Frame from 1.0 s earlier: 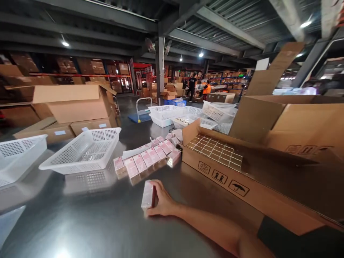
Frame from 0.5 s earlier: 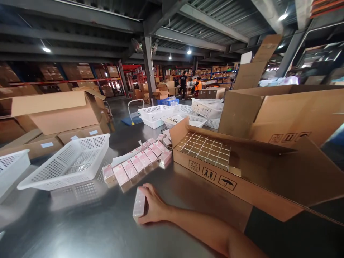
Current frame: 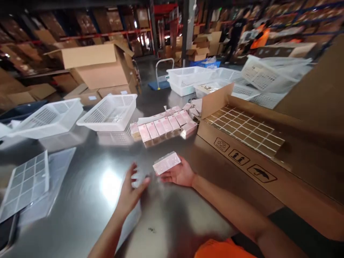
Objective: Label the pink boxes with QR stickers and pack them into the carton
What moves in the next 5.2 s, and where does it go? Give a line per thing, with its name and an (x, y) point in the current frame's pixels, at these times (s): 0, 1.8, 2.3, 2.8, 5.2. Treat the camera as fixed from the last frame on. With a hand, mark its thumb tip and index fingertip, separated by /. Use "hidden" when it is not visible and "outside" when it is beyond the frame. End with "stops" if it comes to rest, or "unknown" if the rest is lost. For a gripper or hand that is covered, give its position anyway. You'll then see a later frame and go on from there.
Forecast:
small pink box: (167, 163) (158, 178) (155, 178) (160, 178) (156, 181)
clear plastic wrapper: (167, 163) (157, 177) (154, 177) (158, 178) (155, 181)
right hand: (174, 154)/(158, 167) (163, 187)/(161, 175) (165, 186)/(166, 182) (168, 167)/(160, 181) (161, 190)/(163, 184)

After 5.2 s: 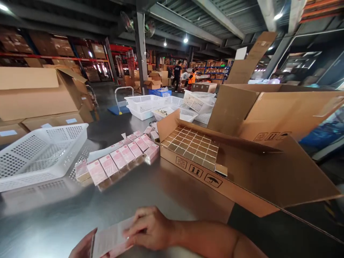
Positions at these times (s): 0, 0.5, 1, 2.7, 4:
small pink box: (114, 239) (107, 246) (120, 236) outside outside
clear plastic wrapper: (111, 239) (103, 246) (93, 250) hidden hidden
small pink box: (152, 153) (152, 153) (152, 153) (152, 153) (131, 197)
right hand: (120, 250)/(124, 238) outside (126, 249)/(120, 224) outside/(114, 248) (134, 210)/(126, 195)

